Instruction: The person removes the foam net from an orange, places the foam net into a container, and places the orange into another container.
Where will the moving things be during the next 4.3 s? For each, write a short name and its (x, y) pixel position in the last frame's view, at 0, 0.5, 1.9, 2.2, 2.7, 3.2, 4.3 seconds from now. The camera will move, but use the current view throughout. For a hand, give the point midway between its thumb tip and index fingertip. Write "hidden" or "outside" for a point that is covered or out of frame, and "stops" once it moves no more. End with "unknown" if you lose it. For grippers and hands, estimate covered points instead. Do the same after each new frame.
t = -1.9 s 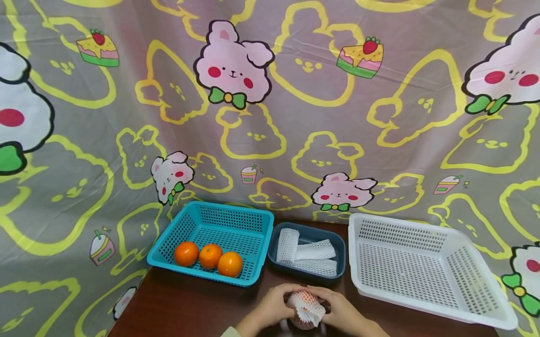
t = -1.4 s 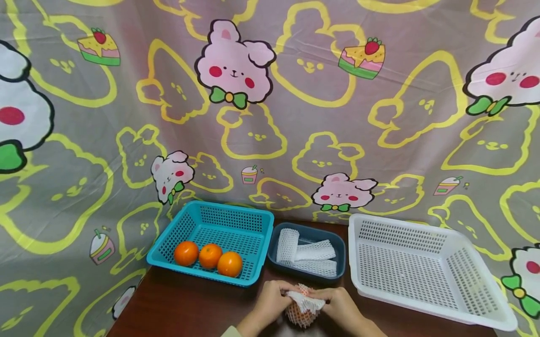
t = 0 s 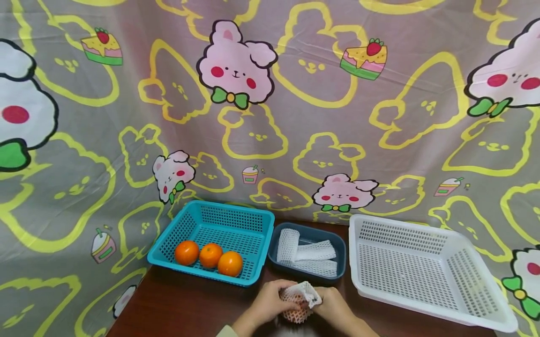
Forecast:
orange: (295, 307) (292, 308) (289, 306) (289, 306) (288, 305) stops
white foam net: (300, 300) (299, 298) (301, 299) (301, 295) (297, 289) (301, 281) (317, 246)
left hand: (301, 299) (297, 295) (294, 307) (293, 308) stops
right hand: (303, 303) (301, 302) (302, 305) (300, 299) (300, 291) (305, 281) (323, 247)

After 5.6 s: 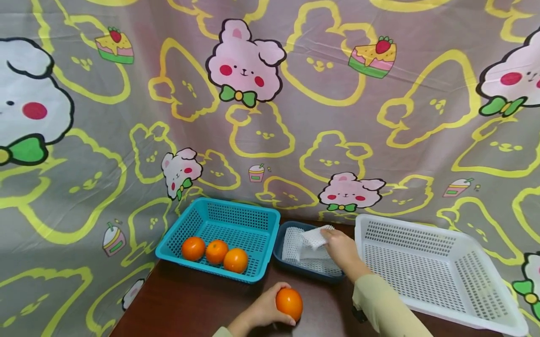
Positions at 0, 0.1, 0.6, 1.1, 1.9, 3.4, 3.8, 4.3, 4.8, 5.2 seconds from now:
orange: (289, 303) (289, 303) (289, 304) (289, 303) (288, 304) (279, 288) (261, 271) (246, 257) (240, 249) (243, 243)
white foam net: (316, 238) (316, 238) (313, 247) (316, 251) (316, 252) (310, 251) (316, 250) stops
left hand: (293, 305) (293, 305) (293, 306) (292, 306) (294, 307) (283, 287) (265, 268) (249, 254) (242, 245) (244, 239)
right hand: (324, 236) (324, 236) (310, 249) (305, 253) (311, 256) (312, 243) (303, 249) (285, 253) (274, 254) (269, 256)

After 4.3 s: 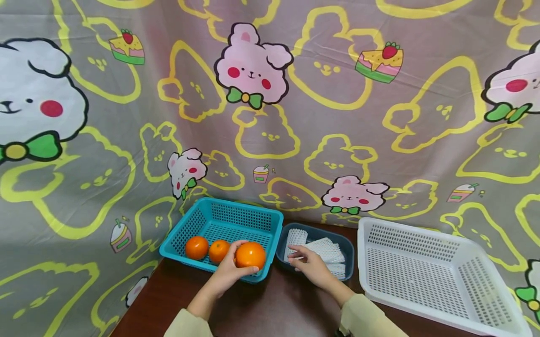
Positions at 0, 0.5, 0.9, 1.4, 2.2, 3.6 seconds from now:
orange: (250, 256) (244, 249) (247, 243) (247, 237) (260, 238) (259, 243)
left hand: (252, 254) (246, 245) (247, 239) (245, 228) (260, 230) (263, 242)
right hand: (288, 254) (277, 255) (272, 257) stops

